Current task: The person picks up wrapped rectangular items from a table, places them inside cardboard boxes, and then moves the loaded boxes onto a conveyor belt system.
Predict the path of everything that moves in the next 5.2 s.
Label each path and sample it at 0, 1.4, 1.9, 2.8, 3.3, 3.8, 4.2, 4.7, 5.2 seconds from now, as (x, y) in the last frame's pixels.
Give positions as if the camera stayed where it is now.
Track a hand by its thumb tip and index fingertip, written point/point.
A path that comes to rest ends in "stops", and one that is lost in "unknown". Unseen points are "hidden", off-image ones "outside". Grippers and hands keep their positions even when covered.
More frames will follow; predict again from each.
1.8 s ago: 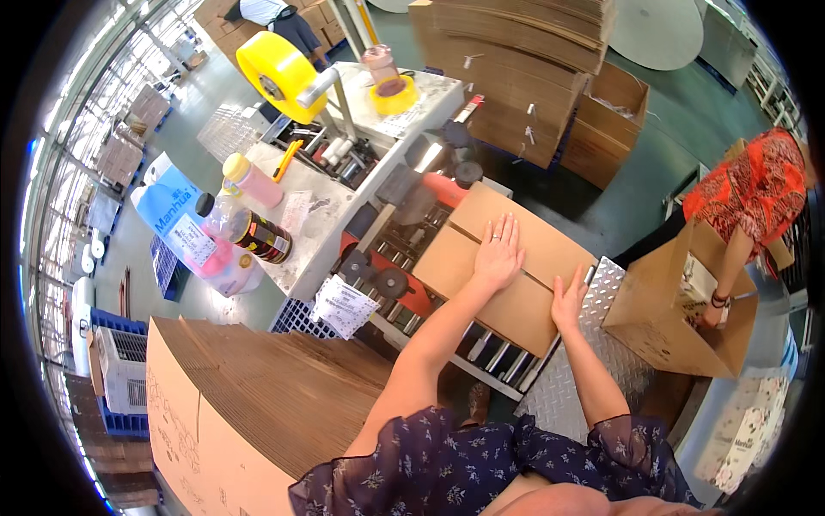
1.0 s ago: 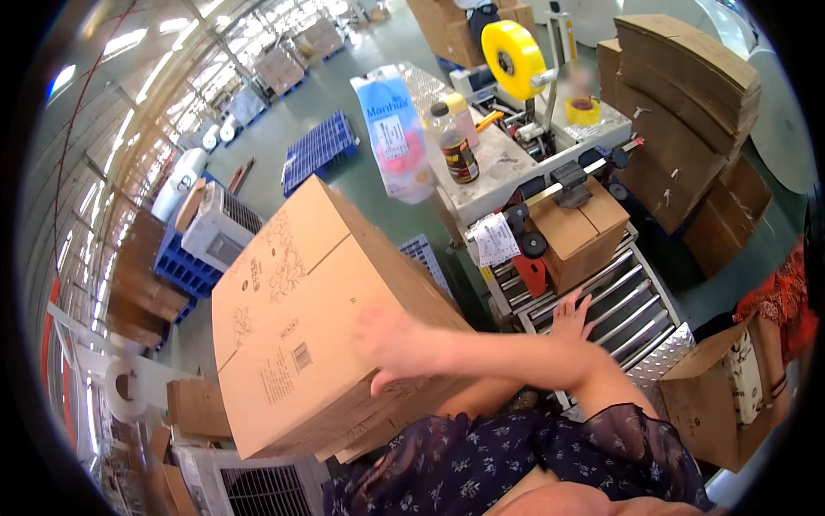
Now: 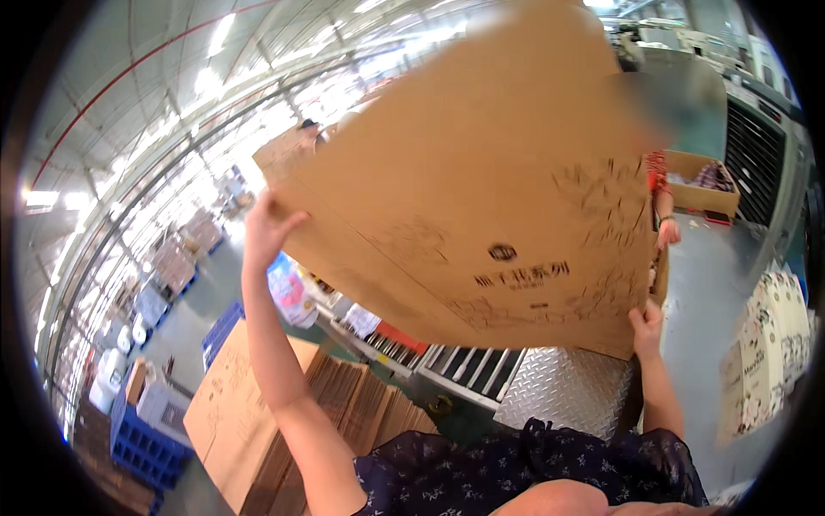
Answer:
printed brown cardboard box: (477, 206) (522, 371) (550, 365) (503, 374) (518, 377) (578, 393) (530, 360) (530, 391) (564, 417)
left hand: (306, 213)/(292, 202) (460, 338)/(452, 315) (492, 342)/(474, 322) (475, 395)/(471, 377) (520, 373)/(528, 356) (494, 382)/(490, 390) (505, 370)/(518, 355) (445, 371)/(449, 370) (493, 388)/(488, 398)
right hand: (629, 310)/(625, 300) (570, 394)/(577, 369) (567, 426)/(571, 403) (480, 388)/(471, 362) (539, 316)/(556, 316) (659, 375)/(664, 375) (656, 371)/(645, 380) (622, 370)/(637, 347) (676, 374)/(676, 374)

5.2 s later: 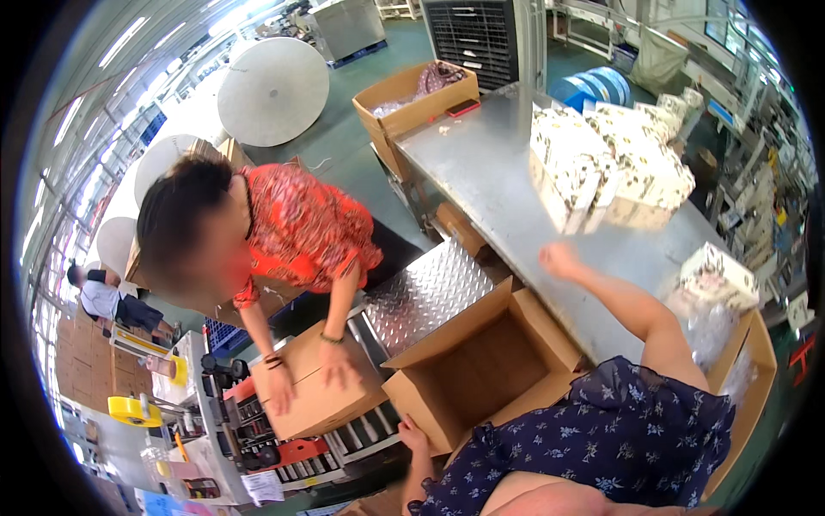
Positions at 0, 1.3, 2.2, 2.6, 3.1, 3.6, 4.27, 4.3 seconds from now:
printed brown cardboard box: (480, 368) (464, 390) stops
floral wrapped tissue pack: hidden (545, 239) (483, 413) hidden hidden hidden hidden hidden
floral wrapped tissue pack: hidden (567, 179) (460, 374) (471, 399) (532, 358) (532, 358) hidden hidden
floral wrapped tissue pack: hidden hidden (632, 196) (632, 196) (634, 193) (585, 221) (491, 433) (485, 437)
floral wrapped tissue pack: hidden hidden hidden hidden hidden (626, 190) (473, 365) (473, 381)
left hand: (408, 416)/(413, 424) (546, 258)/(536, 218) (483, 419)/(481, 403) (482, 404)/(472, 390) (588, 278)/(583, 248) (569, 263)/(569, 227) (483, 416)/(474, 395) (482, 416)/(473, 395)
right hand: (543, 261)/(542, 260) (609, 212)/(594, 171) (463, 385)/(446, 369) (522, 245)/(516, 229) (637, 226)/(639, 195) (614, 198)/(620, 162) (506, 373)/(461, 356) (489, 394)/(440, 391)

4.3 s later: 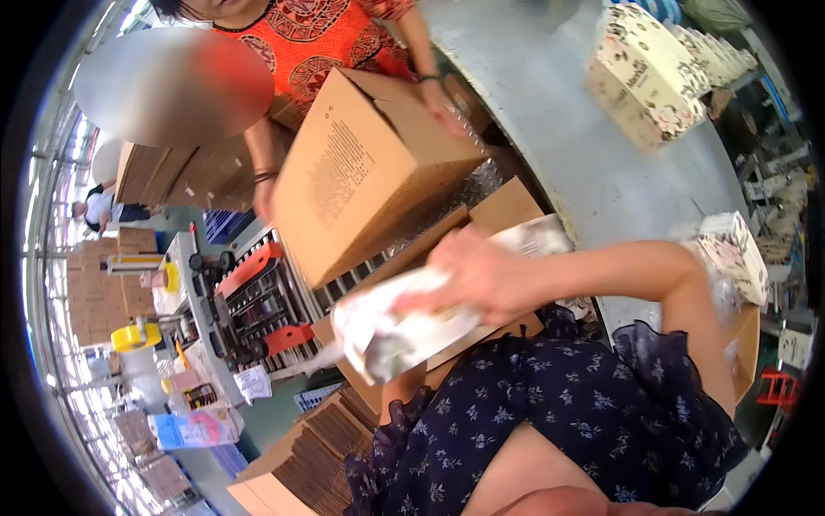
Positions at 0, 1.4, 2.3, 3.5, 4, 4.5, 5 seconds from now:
floral wrapped tissue pack: (464, 342) (469, 324) (469, 324) (469, 324) (469, 324) (469, 324) hidden
floral wrapped tissue pack: (445, 299) (446, 274) (446, 274) hidden hidden hidden hidden
floral wrapped tissue pack: hidden hidden (621, 63) (441, 264) (462, 309) (436, 313) (436, 313)
floral wrapped tissue pack: hidden hidden hidden (640, 102) (421, 290) (415, 284) (415, 284)
left hand: (466, 315)/(461, 290) (456, 274)/(458, 269) (475, 212)/(480, 205) (443, 304)/(406, 249) (442, 320)/(442, 300) (407, 359)/(376, 332) (460, 364)/(445, 330)
right hand: (463, 314)/(403, 309) (673, 236)/(672, 243) (620, 79)/(649, 65) (658, 120)/(658, 90) (426, 301)/(391, 303) (542, 210)/(552, 193) (467, 284)/(449, 254)

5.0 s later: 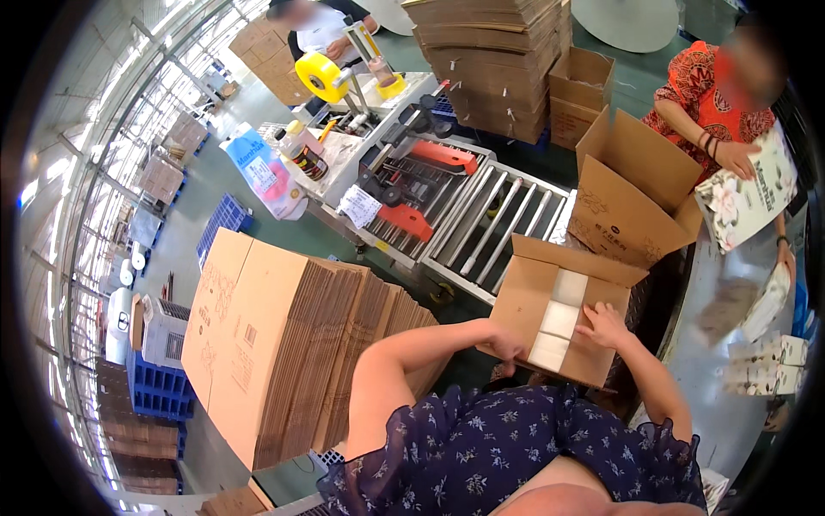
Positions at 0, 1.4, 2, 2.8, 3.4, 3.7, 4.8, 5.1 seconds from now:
printed brown cardboard box: (561, 313) (454, 185) (388, 167) (388, 167) hidden hidden hidden hidden
printed brown cardboard box: (239, 342) (239, 342) (239, 342) (262, 299) (551, 159) (576, 257) (548, 281) (559, 276)
left hand: (512, 374)/(525, 343) (475, 174)/(467, 154) (427, 216)/(421, 203) (480, 261)/(473, 240) (394, 137)/(380, 120) (538, 223)/(515, 206) (500, 213)/(452, 219) (501, 233)/(472, 215)
right hand: (579, 329)/(587, 301) (492, 185)/(511, 170) (309, 199)/(307, 184) (333, 267)/(332, 258) (670, 273)/(674, 263) (714, 256)/(737, 238) (612, 297)/(624, 259) (623, 256)/(634, 245)

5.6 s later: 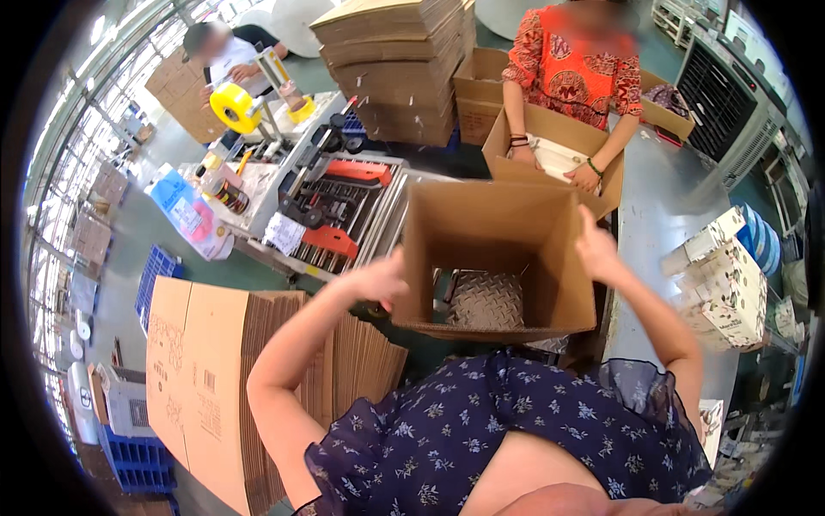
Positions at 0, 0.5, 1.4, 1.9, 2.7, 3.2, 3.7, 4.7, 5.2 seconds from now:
printed brown cardboard box: (492, 262) (473, 273) (542, 262) (464, 245) (479, 290) (514, 295) (504, 297) stops
floral wrapped tissue pack: hidden hidden hidden hidden (734, 307) (740, 308) (666, 280) (491, 287) (481, 338)
floral wrapped tissue pack: hidden hidden hidden hidden hidden hidden (740, 291) (647, 211) (502, 299)
left hand: (404, 288)/(404, 258) (458, 353)/(456, 338) (449, 278)/(443, 287) (524, 312)/(522, 309) (408, 269)/(416, 277) (451, 251)/(450, 231) (658, 317)/(684, 279) (502, 310)/(520, 272) (503, 362)/(514, 340)
right hand: (584, 243)/(583, 222) (461, 281)/(447, 251) (626, 272)/(630, 273) (593, 258)/(585, 260) (547, 333)/(549, 331) (722, 321)/(733, 306) (712, 275)/(735, 249) (660, 267)/(692, 207) (491, 311)/(480, 280)

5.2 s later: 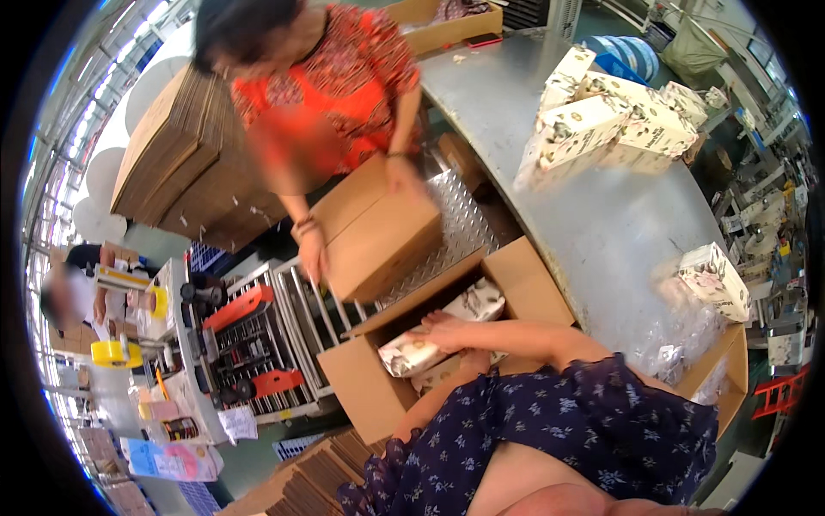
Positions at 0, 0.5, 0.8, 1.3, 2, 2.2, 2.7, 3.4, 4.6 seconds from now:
floral wrapped tissue pack: (441, 328) (448, 343) (448, 343) (448, 343) (448, 343) (448, 343) (448, 343) hidden hidden
floral wrapped tissue pack: (580, 132) (571, 122) (540, 179) (539, 172) (463, 363) (466, 364) (463, 368) (474, 373) (456, 367)
floral wrapped tissue pack: hidden (657, 125) (657, 125) (653, 152) (602, 213) (598, 251) (611, 197) (429, 324) (432, 328)
left hand: (489, 366)/(482, 340) (518, 305)/(514, 285) (538, 199)/(533, 149) (530, 201)/(514, 148) (472, 378)/(460, 349) (463, 336)/(452, 324) (476, 338)/(448, 315) (480, 346)/(462, 325) (455, 341)/(452, 324)
right hand: (440, 350)/(408, 335) (548, 139)/(535, 112) (547, 136)/(542, 99) (643, 155)/(646, 122) (581, 242)/(590, 192) (575, 289)/(584, 238) (620, 205)/(625, 153) (440, 334)/(404, 328) (652, 313)/(652, 312)

